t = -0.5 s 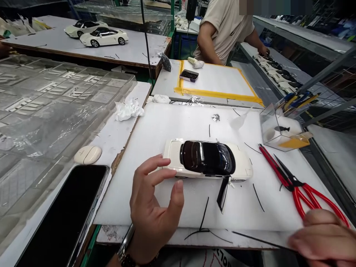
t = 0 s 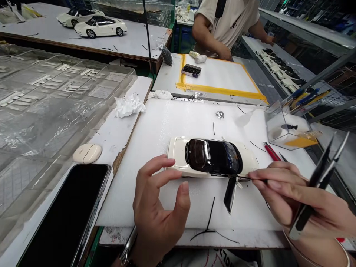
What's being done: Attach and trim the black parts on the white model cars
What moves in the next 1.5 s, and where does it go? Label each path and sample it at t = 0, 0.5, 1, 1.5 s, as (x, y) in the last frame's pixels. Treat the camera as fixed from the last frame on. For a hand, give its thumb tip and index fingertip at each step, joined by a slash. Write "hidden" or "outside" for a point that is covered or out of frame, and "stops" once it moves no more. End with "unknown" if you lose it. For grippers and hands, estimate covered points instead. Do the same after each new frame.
white model car with black roof: (212, 158) (212, 158) (220, 159) (218, 158)
black metal tweezers: (318, 185) (328, 191) outside outside
left hand: (178, 183)/(181, 176) (178, 181)/(181, 175) (198, 175)/(193, 152) (198, 168)/(193, 132)
right hand: (259, 185)/(254, 185) (261, 190)/(261, 192) unknown

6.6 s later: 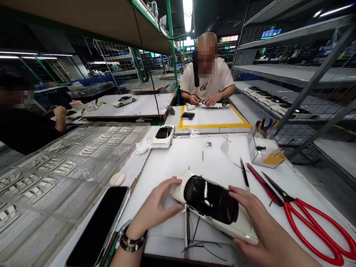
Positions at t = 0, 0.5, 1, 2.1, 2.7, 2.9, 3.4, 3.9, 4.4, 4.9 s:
white model car with black roof: (213, 205) (212, 202) (207, 186) (207, 179) (208, 179) (208, 179) (211, 173) stops
black metal tweezers: (245, 174) (245, 174) (245, 174) hidden (248, 196) (249, 195) (251, 194) (254, 189) (212, 141) (213, 143)
thin black trim strip: hidden hidden hidden (225, 192) (225, 192) (225, 192) (217, 197) (226, 192) (230, 193) (232, 193)
left hand: (181, 201)/(182, 180) (201, 169)/(196, 170) (187, 203)/(182, 166) (199, 203)/(183, 172) (202, 205)/(188, 178) (204, 205)/(188, 177) (208, 179)/(214, 175) (221, 183)/(223, 188) (224, 194)/(222, 197) (223, 193)/(222, 195)
right hand: (240, 233)/(231, 194) (245, 224)/(227, 185) (240, 195)/(219, 170) unknown

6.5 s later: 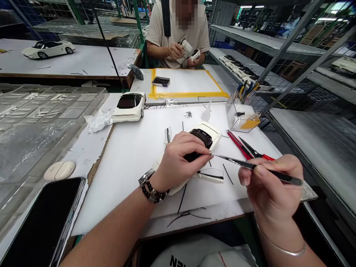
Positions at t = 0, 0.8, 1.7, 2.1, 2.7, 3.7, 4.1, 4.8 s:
black metal tweezers: (257, 169) (258, 169) (258, 170) (270, 172) (272, 167) (271, 157) (265, 164) (253, 155)
left hand: (213, 155)/(212, 157) (214, 156)/(212, 159) (213, 155)/(212, 159) (212, 154)/(210, 157) (208, 156)/(210, 140) (200, 147)/(204, 144) (202, 150)/(207, 151) (202, 159)/(206, 162)
right hand: (255, 169)/(271, 172) (259, 169)/(274, 173) (257, 171)/(271, 173) (270, 177)/(281, 173) (258, 172)/(277, 166) (261, 162)/(278, 160) (252, 167)/(269, 166) (250, 159)/(251, 161)

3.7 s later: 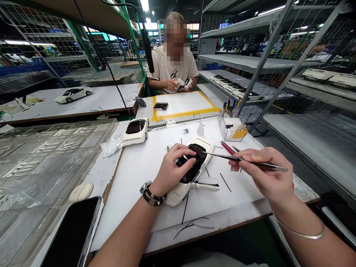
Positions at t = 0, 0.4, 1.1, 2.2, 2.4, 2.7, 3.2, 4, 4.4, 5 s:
black metal tweezers: (245, 161) (241, 167) (240, 162) (232, 173) stops
red-handled scissors: (237, 150) (237, 150) (237, 150) (263, 182) (267, 187) (255, 182) (253, 184) (252, 188) (250, 191) hidden
left hand: (194, 159)/(197, 156) (196, 162)/(199, 162) (197, 169)/(199, 171) (201, 180)/(203, 184) (201, 180)/(203, 185) (201, 181)/(204, 184) (200, 180)/(203, 183) (200, 180)/(202, 184) (199, 179)/(202, 182) (201, 183)/(199, 182)
right hand: (241, 166)/(248, 163) (235, 172)/(243, 169) (239, 165)/(239, 167) unknown

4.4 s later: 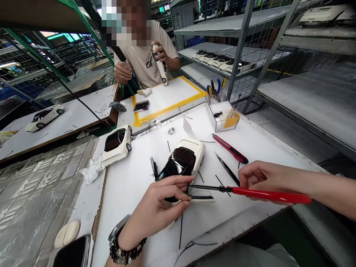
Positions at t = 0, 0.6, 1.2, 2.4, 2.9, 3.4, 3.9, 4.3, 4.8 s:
black metal tweezers: (228, 170) (228, 170) (228, 170) (228, 170) (228, 170) (228, 170) (228, 170) (228, 170) (236, 179)
red-handled scissors: (253, 193) hidden hidden (278, 162) stops
small translucent glue bottle: (187, 126) (187, 126) (186, 126) (210, 161) (208, 163) (210, 162) (194, 123) stops
left hand: (187, 200)/(191, 205) (188, 209)/(187, 205) (193, 214)/(175, 220) (154, 169)/(163, 204) (153, 169)/(163, 205) (148, 170)/(162, 206) (156, 173)/(164, 208) (168, 181)/(166, 214) (170, 180)/(165, 216)

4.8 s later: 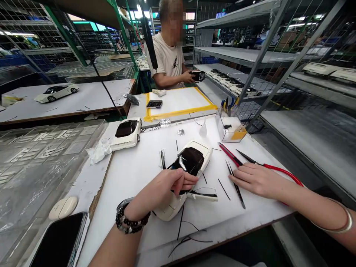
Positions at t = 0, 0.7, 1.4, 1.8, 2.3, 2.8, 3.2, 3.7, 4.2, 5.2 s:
black metal tweezers: (236, 185) (226, 168) (220, 170) (224, 173) (224, 177) (226, 180) (224, 180) (221, 175) (198, 166) (208, 165)
left hand: (188, 168)/(178, 199) (186, 169)/(177, 198) (186, 170)/(177, 197) (189, 175)/(186, 188) (205, 198)/(194, 186) (205, 199)/(193, 185) (206, 199)/(194, 185) (205, 200)/(192, 187) (203, 199)/(192, 186) (203, 199)/(190, 191)
right hand: (238, 178)/(230, 181) (213, 169)/(222, 173) (213, 168)/(218, 170) (212, 173)/(218, 174) (211, 176)/(217, 177) (212, 179)/(216, 180) (210, 179)/(214, 181) (208, 176)/(213, 178) (197, 173)/(197, 172) (201, 172)/(204, 172)

